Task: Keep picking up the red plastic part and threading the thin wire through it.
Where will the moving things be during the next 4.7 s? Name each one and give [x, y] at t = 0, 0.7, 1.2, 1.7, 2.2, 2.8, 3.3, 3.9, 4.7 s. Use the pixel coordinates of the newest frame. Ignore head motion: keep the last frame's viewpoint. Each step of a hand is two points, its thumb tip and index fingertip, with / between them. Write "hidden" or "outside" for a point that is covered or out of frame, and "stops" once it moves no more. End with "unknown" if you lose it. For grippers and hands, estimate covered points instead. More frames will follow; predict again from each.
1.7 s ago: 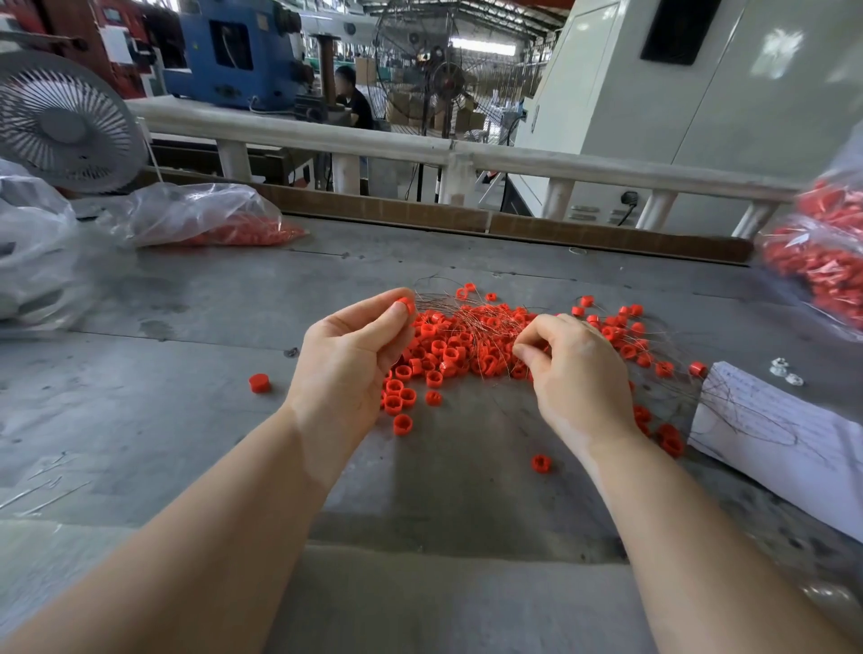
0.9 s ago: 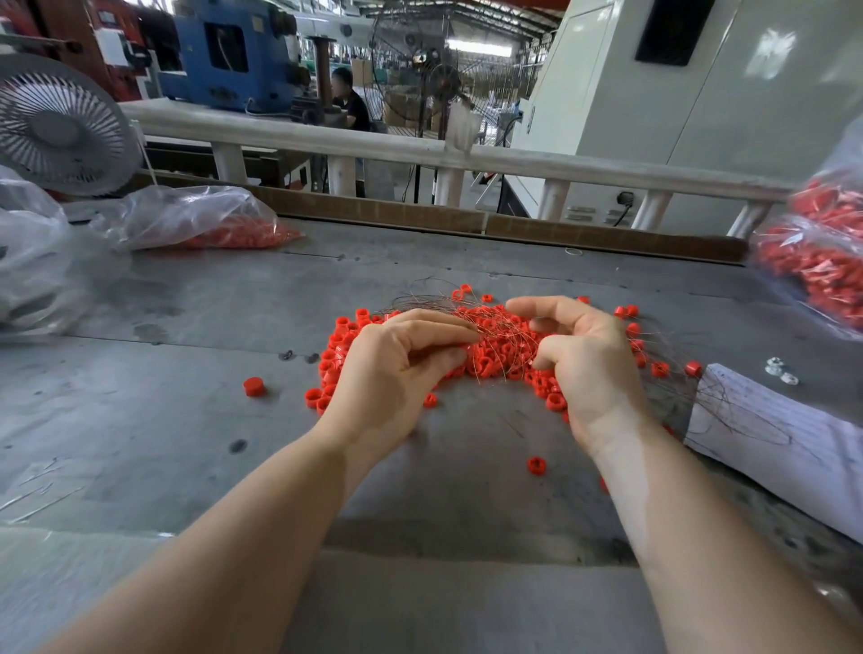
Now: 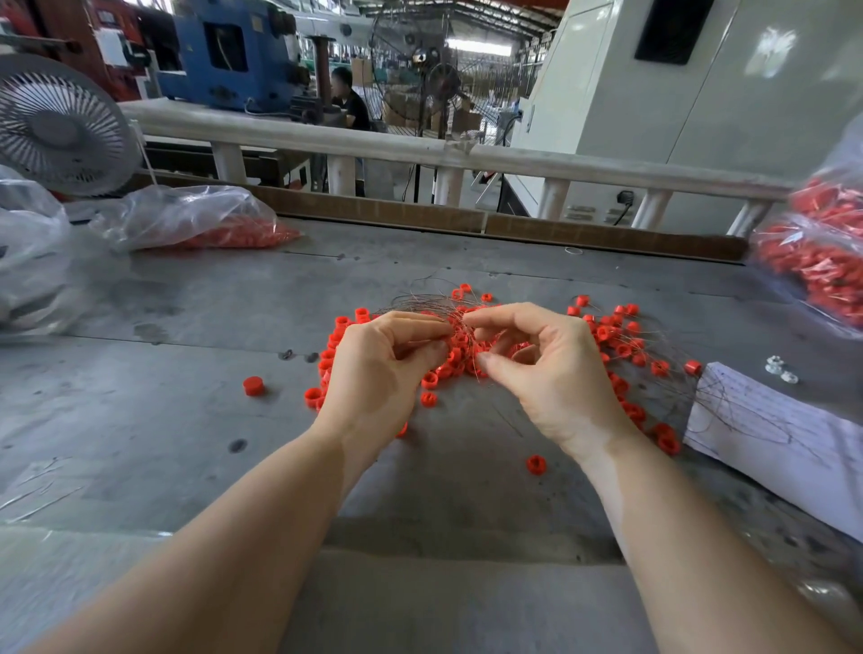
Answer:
red plastic cap: [448, 337] [466, 357] [462, 360] [441, 352] [446, 352] [454, 356] [455, 352] [456, 345] [457, 336]
thin wire: [479, 378] [478, 378] [479, 370] hidden hidden hidden [475, 357] [492, 340] [504, 333]
left hand: [440, 346]/[458, 322] [464, 365]/[482, 346] [458, 362]/[475, 352] [433, 353]/[447, 343] [437, 355]/[453, 343] [445, 358]/[460, 349] [453, 353]/[469, 345] [465, 360]/[489, 337] [450, 340]/[465, 318]
right hand: [473, 356]/[459, 320] [464, 357]/[458, 337] [488, 340]/[486, 339] [518, 347]/[523, 305] [489, 361]/[487, 370] [481, 362]/[479, 371] [466, 361]/[461, 359] [485, 330]/[468, 316] [497, 309]/[482, 304]

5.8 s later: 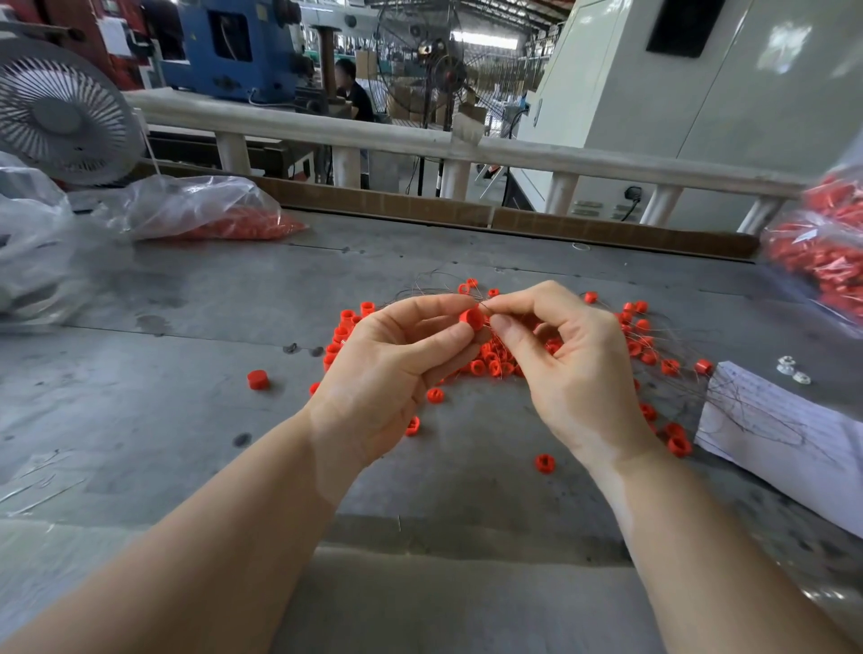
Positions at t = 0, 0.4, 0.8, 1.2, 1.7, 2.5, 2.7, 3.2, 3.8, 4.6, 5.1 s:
red plastic cap: [473, 318] [466, 311] [463, 303] [462, 303] [463, 304] [465, 307] [464, 306] [461, 302] [469, 302] stops
thin wire: [510, 344] [513, 334] [512, 333] [517, 339] [522, 348] [544, 393] [544, 394] [544, 393] [555, 384] stops
left hand: [467, 335]/[475, 307] [463, 326]/[482, 299] [457, 322]/[472, 289] [458, 323]/[478, 284] [459, 328]/[477, 290] [459, 329]/[477, 292] [454, 316]/[477, 290] [447, 309]/[473, 290] [454, 318]/[479, 284] stops
right hand: [491, 317]/[478, 309] [504, 304]/[490, 299] [497, 306]/[479, 297] [497, 306]/[488, 299] [492, 310]/[485, 308] [488, 311]/[479, 311] [488, 309]/[479, 310] [484, 312]/[474, 311] [483, 308]/[495, 301] [481, 312]/[494, 307] [488, 313]/[502, 306]

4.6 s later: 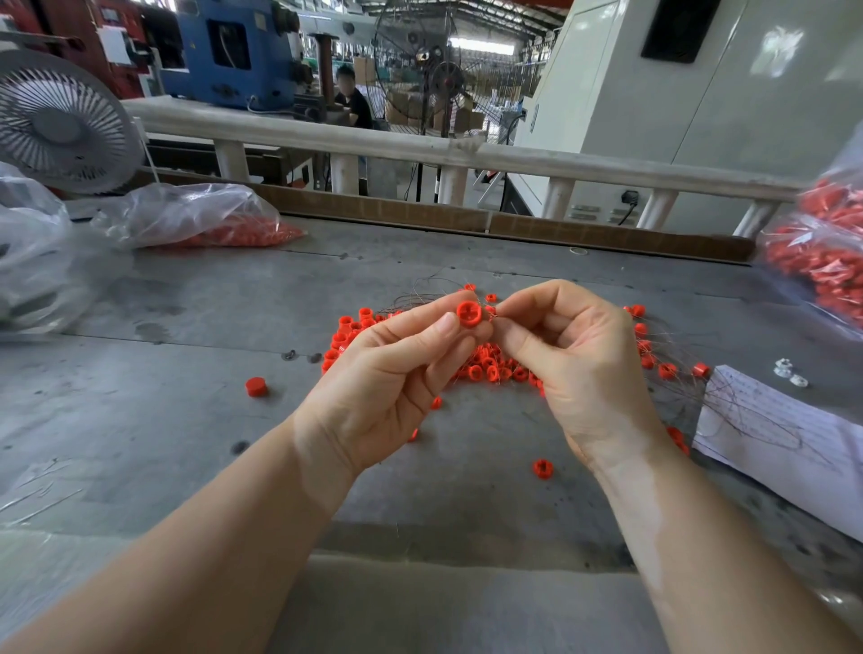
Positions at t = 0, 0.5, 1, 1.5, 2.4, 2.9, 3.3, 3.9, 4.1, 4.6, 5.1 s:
thin wire: [556, 391] [555, 393] [559, 398] [567, 404] [569, 414] [570, 414] [569, 413] [541, 402] [532, 406] [521, 412] [501, 392]
left hand: [454, 325]/[484, 298] [454, 327]/[480, 297] [461, 336]/[487, 301] [459, 331]/[488, 301] [464, 339]/[487, 310] [467, 342]/[489, 308] [468, 341]/[491, 307] [467, 336]/[499, 311] [464, 335]/[493, 309] [460, 332]/[484, 307] [454, 333]/[477, 309]
right hand: [479, 321]/[493, 316] [487, 321]/[500, 315] [492, 319]/[501, 315] [497, 325]/[503, 315] [492, 331]/[502, 327] [496, 327]/[506, 321] [494, 326]/[508, 319] [498, 338]/[498, 333] [495, 340]/[491, 330] [490, 343]/[484, 333] [472, 351]/[476, 349]

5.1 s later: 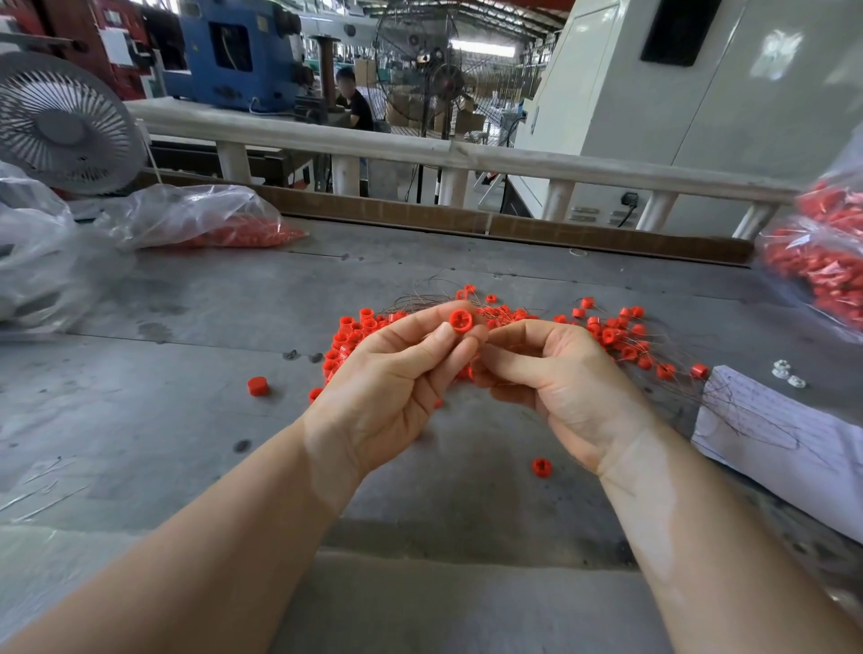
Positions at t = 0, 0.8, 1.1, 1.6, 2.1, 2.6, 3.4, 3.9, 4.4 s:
red plastic cap: [460, 321] [451, 333] [463, 333] [467, 334] [468, 337] [466, 336] [471, 339] stops
thin wire: [499, 391] hidden hidden [491, 381] [491, 387] [485, 395] [486, 403] [493, 400] [492, 399]
small red plastic insert: hidden hidden hidden hidden hidden [521, 335] [487, 330] [504, 319] [508, 316]
left hand: [453, 332]/[475, 309] [444, 342]/[460, 324] [457, 345]/[478, 326] [464, 345]/[483, 325] [460, 349]/[483, 325] [462, 346]/[482, 325] [465, 350]/[489, 326] stops
right hand: [470, 351]/[474, 348] [554, 375]/[541, 374] [534, 376]/[536, 362] [541, 375]/[537, 375] [539, 375]/[539, 373] [521, 329]/[513, 326] [488, 326]/[476, 317] [503, 315]/[496, 305] [505, 313]/[504, 295]

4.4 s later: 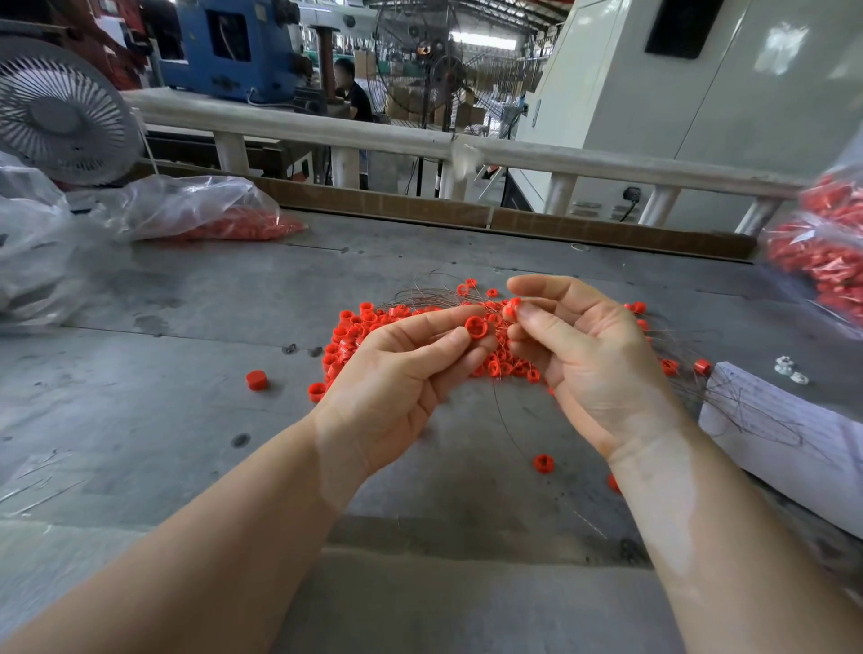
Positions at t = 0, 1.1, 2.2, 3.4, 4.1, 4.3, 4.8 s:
thin wire: [495, 394] [481, 393] [469, 409] stops
small red plastic insert: [511, 310] [495, 314] [482, 323] stops
right hand: [508, 307]/[507, 289] [492, 316]/[492, 313] [490, 325]/[487, 328] [490, 327]/[484, 322] [489, 329]/[478, 328] stops

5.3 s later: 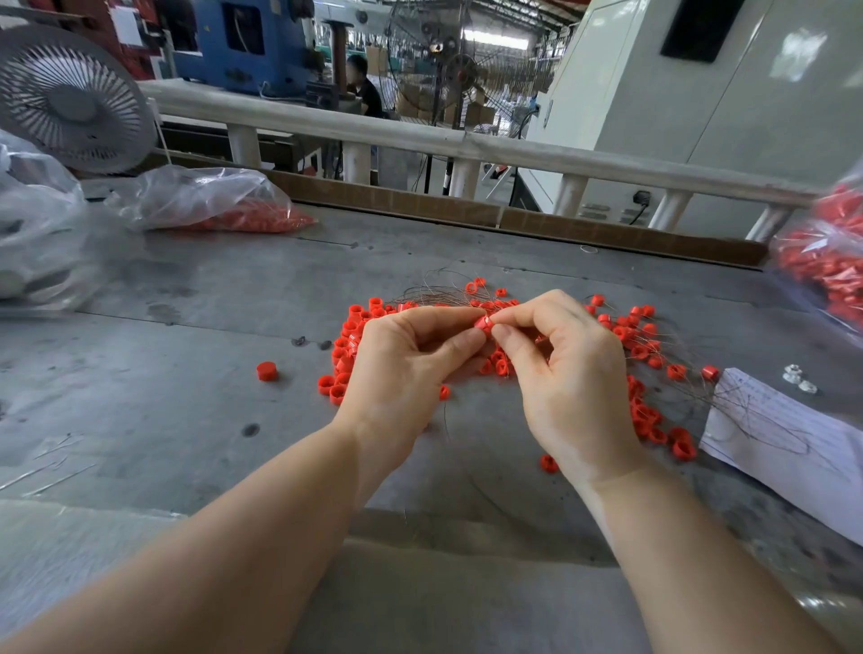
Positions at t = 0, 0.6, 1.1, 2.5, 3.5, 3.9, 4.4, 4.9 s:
thin wire: [445, 418] [474, 408] [449, 419] [441, 431] [477, 422] [491, 418] [504, 397] hidden
left hand: [485, 335]/[494, 311] [482, 331]/[494, 314] [487, 332]/[497, 314] [486, 331]/[500, 311] [473, 317]/[503, 332] [484, 322]/[513, 339] [495, 325]/[503, 332] [481, 329]/[502, 302]
right hand: [497, 320]/[491, 325] [495, 323]/[484, 320] [500, 317]/[492, 322] [502, 318]/[496, 323] [491, 327]/[496, 324] [496, 331]/[507, 336] [484, 334]/[491, 336] [511, 314]/[501, 296]

